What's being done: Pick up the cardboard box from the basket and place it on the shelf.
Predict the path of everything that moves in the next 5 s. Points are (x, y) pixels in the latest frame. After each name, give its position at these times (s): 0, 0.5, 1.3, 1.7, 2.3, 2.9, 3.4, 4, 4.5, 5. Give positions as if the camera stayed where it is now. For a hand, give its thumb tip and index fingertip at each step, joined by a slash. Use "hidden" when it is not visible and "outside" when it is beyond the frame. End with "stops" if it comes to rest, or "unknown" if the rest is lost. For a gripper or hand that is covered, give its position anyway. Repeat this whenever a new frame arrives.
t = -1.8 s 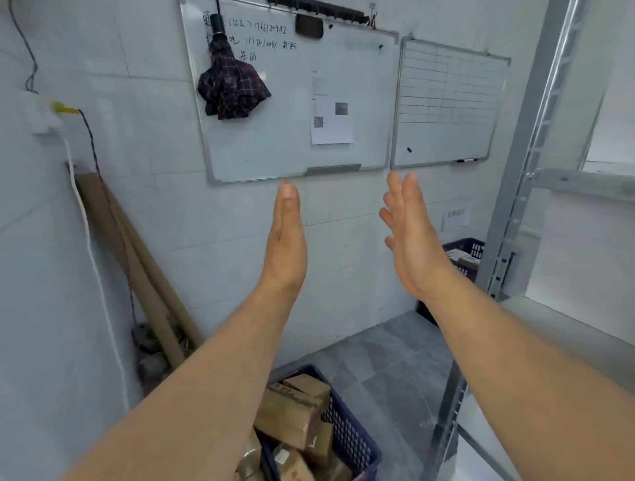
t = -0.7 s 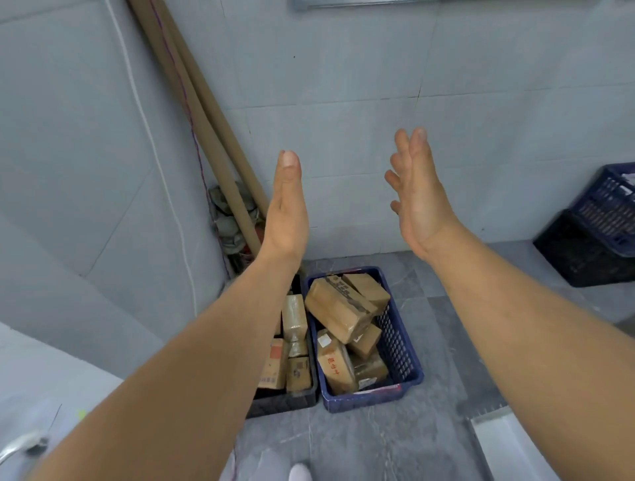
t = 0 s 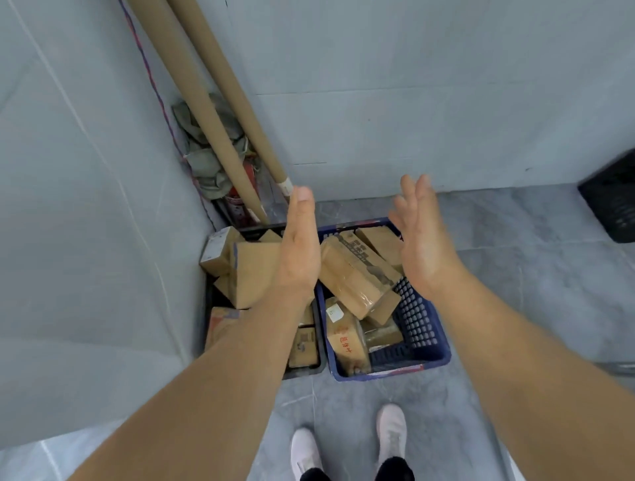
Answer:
printed cardboard box marked 7786: (357, 274) (357, 274) (359, 279) (354, 263) (343, 259) (335, 262) (340, 283) (348, 281) (341, 279) (344, 267)
left hand: (301, 188)/(296, 184) (319, 234)/(312, 237) (332, 251)/(344, 257) (303, 241)/(328, 256) (304, 246)/(324, 251) (309, 241)/(329, 249) (327, 267)/(327, 251) (319, 257)/(289, 242) (310, 269)/(318, 281) (313, 268)/(326, 278)
right hand: (421, 177)/(400, 182) (399, 211)/(382, 217) (380, 242)/(380, 254) (393, 226)/(378, 255) (376, 224)/(371, 250) (357, 237)/(353, 251) (352, 265)/(368, 265) (356, 256)/(368, 265) (356, 263)/(362, 277) (367, 251)/(355, 261)

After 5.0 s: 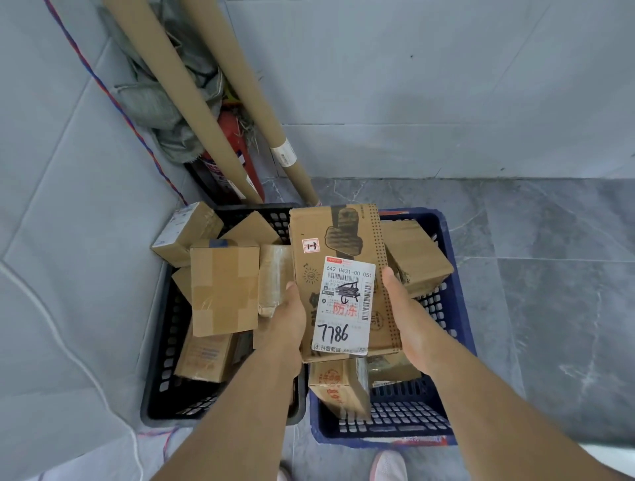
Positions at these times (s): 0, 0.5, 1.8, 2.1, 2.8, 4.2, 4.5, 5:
printed cardboard box marked 7786: (343, 281) (435, 174) hidden hidden hidden hidden hidden hidden
left hand: (289, 282)/(312, 298) (332, 188)/(372, 214) unknown
right hand: (380, 266)/(359, 277) (572, 177)/(465, 203) unknown

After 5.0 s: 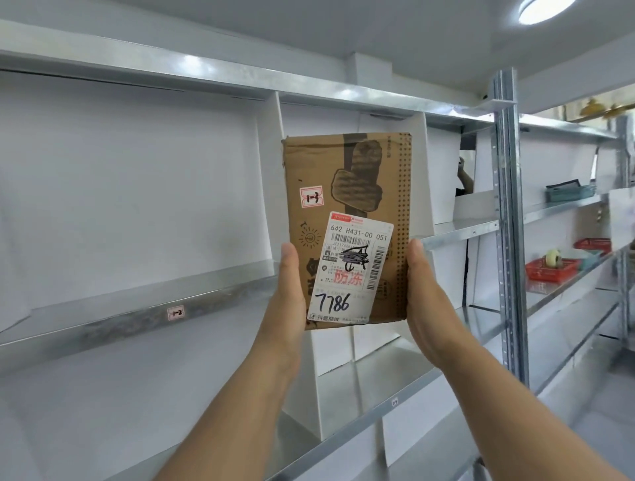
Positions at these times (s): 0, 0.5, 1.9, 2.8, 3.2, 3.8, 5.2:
printed cardboard box marked 7786: (348, 230) (377, 196) (340, 209) (327, 212) (325, 211) (343, 206) hidden
left hand: (295, 240)/(344, 236) (348, 200)/(383, 199) (338, 256)/(326, 237) (325, 250)/(314, 241) (322, 250)/(310, 241) (337, 226)/(309, 210) unknown
right hand: (414, 239)/(367, 236) (416, 196)/(380, 200) (366, 245)/(358, 212) (351, 240)/(349, 230) (349, 240)/(348, 230) (355, 225)/(355, 212) unknown

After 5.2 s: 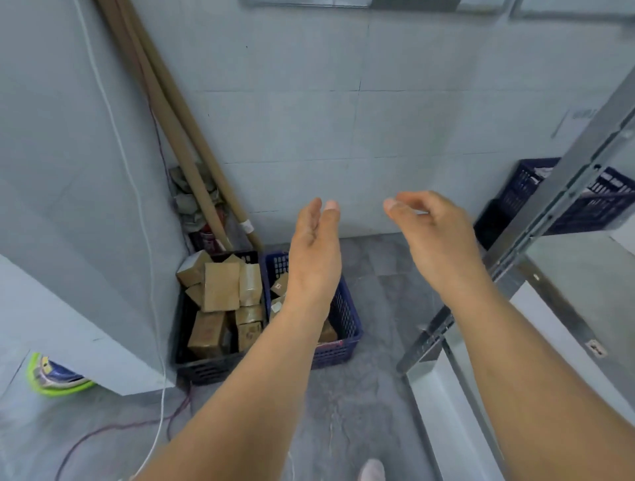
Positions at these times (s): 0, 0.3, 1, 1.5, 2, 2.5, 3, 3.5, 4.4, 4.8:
brown cardboard box with red lettering and 2-3 sticker: (279, 309) (279, 309) (279, 309) (279, 309) (282, 307) (275, 296) (280, 299) (288, 293) stops
left hand: (330, 198)/(318, 190) (315, 171)/(304, 170) (256, 213)/(262, 212) (263, 282)/(262, 303) (265, 287)/(274, 312) (281, 293)/(248, 288) (263, 291)/(260, 291) (264, 279)/(270, 288) (275, 280)/(273, 285) (247, 280)/(257, 286)
right hand: (387, 196)/(392, 191) (367, 160)/(367, 162) (285, 203)/(288, 214) (295, 272)/(291, 280) (289, 289)/(288, 300) (287, 268)/(281, 286) (300, 273)/(289, 286) (300, 277)/(297, 285) (303, 299)/(315, 277) (293, 288)/(305, 282)

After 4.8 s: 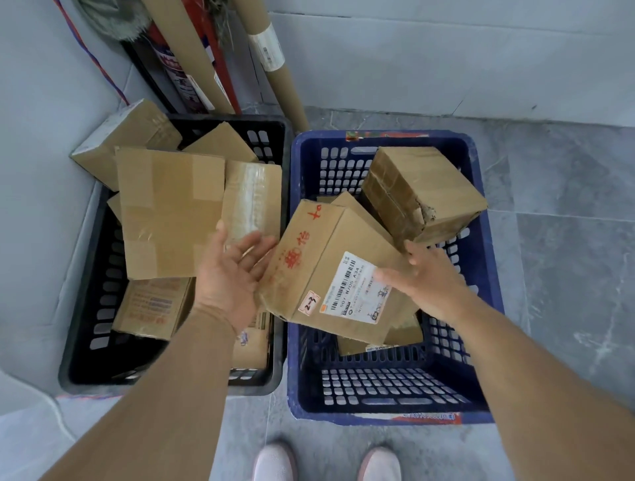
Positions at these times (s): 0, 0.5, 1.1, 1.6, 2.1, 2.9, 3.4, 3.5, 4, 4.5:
brown cardboard box with red lettering and 2-3 sticker: (337, 271) (352, 257) (358, 283) (375, 258) (526, 229) hidden hidden hidden hidden hidden
left hand: (233, 224)/(268, 237) (266, 237)/(297, 233) (316, 253)/(304, 269) (318, 260)/(319, 284) (384, 226)/(365, 270) unknown
right hand: (365, 270)/(395, 240) (384, 260)/(399, 271) (386, 274)/(384, 278) (436, 241)/(413, 254) outside/(555, 246) unknown

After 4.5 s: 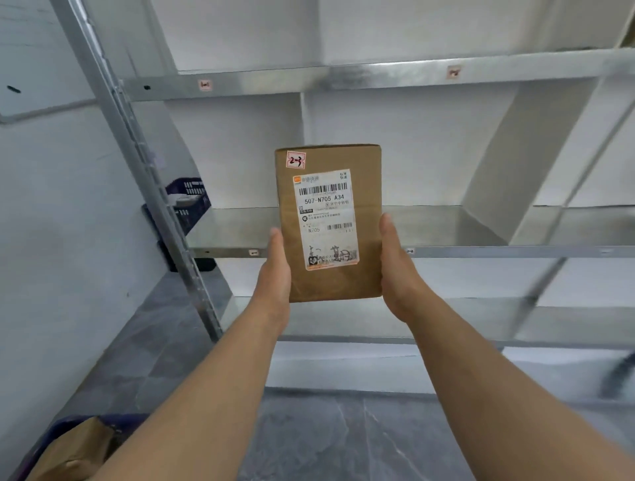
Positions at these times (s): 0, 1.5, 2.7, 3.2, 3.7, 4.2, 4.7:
brown cardboard box with red lettering and 2-3 sticker: (329, 222) outside (585, 197) (572, 203) (556, 195) (551, 193) (558, 193)
left hand: (278, 221)/(314, 230) (601, 170)/(624, 184) (578, 243)/(563, 207) (548, 244)/(567, 214) (538, 234)/(533, 211) (531, 235)/(526, 210) (540, 235)/(527, 203)
right hand: (385, 211)/(350, 220) outside (619, 236)/(616, 205) (601, 248)/(597, 210) (583, 235)/(580, 208) (579, 233)/(574, 208) (580, 235)/(587, 208)

